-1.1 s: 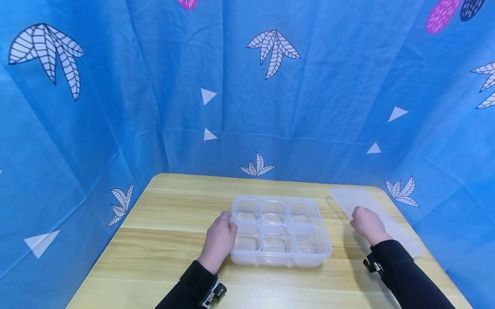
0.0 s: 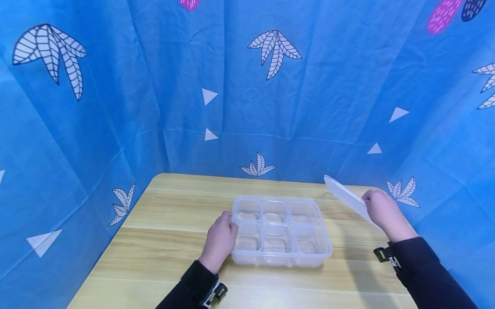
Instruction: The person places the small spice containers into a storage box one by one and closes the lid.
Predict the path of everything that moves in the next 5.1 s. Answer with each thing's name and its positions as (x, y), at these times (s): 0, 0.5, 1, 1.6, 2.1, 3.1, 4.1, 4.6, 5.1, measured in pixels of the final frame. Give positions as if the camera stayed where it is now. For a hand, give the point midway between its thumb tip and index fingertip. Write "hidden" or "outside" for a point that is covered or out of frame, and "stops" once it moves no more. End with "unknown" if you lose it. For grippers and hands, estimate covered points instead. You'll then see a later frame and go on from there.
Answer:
right hand: (361, 201) (362, 197) (362, 192) (362, 187) (363, 179) (358, 186) (352, 192) (353, 194) (357, 192)

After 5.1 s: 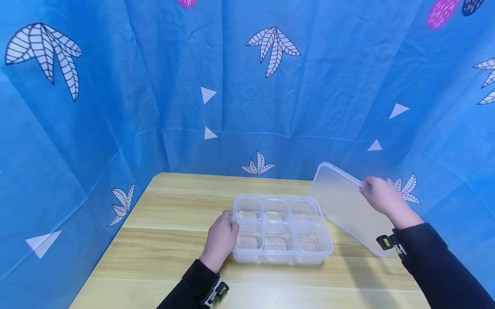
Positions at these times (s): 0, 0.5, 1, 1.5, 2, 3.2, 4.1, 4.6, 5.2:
translucent plastic lid: (355, 209) (361, 195) (360, 185) (338, 187) (312, 193) (290, 213) (285, 217) (282, 219) (281, 220)
left hand: (228, 218) (229, 218) (229, 217) (228, 217) (228, 217) (229, 222) (229, 229) (226, 231) (226, 233)
right hand: (357, 190) (368, 176) (369, 167) (343, 168) (316, 174) (286, 185) (281, 190) (274, 193) (271, 192)

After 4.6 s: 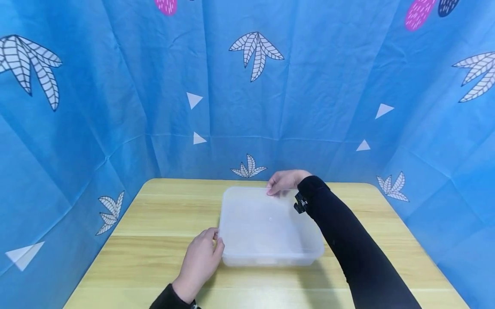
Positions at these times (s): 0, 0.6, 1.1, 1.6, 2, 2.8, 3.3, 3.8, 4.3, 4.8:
left hand: (214, 235) (214, 237) (214, 239) (212, 234) (207, 222) (212, 214) (217, 216) stops
right hand: (263, 195) (260, 195) (261, 197) (266, 194) (274, 192) (299, 200) (306, 209) stops

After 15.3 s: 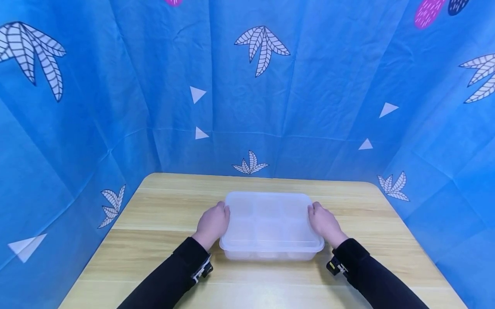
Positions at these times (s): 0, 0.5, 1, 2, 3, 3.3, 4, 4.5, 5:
left hand: (220, 206) (221, 207) (222, 208) (220, 208) (218, 230) (216, 224) (216, 206) (223, 198) (231, 193)
right hand: (306, 206) (307, 206) (307, 207) (306, 207) (298, 197) (302, 202) (310, 215) (316, 228) (314, 242)

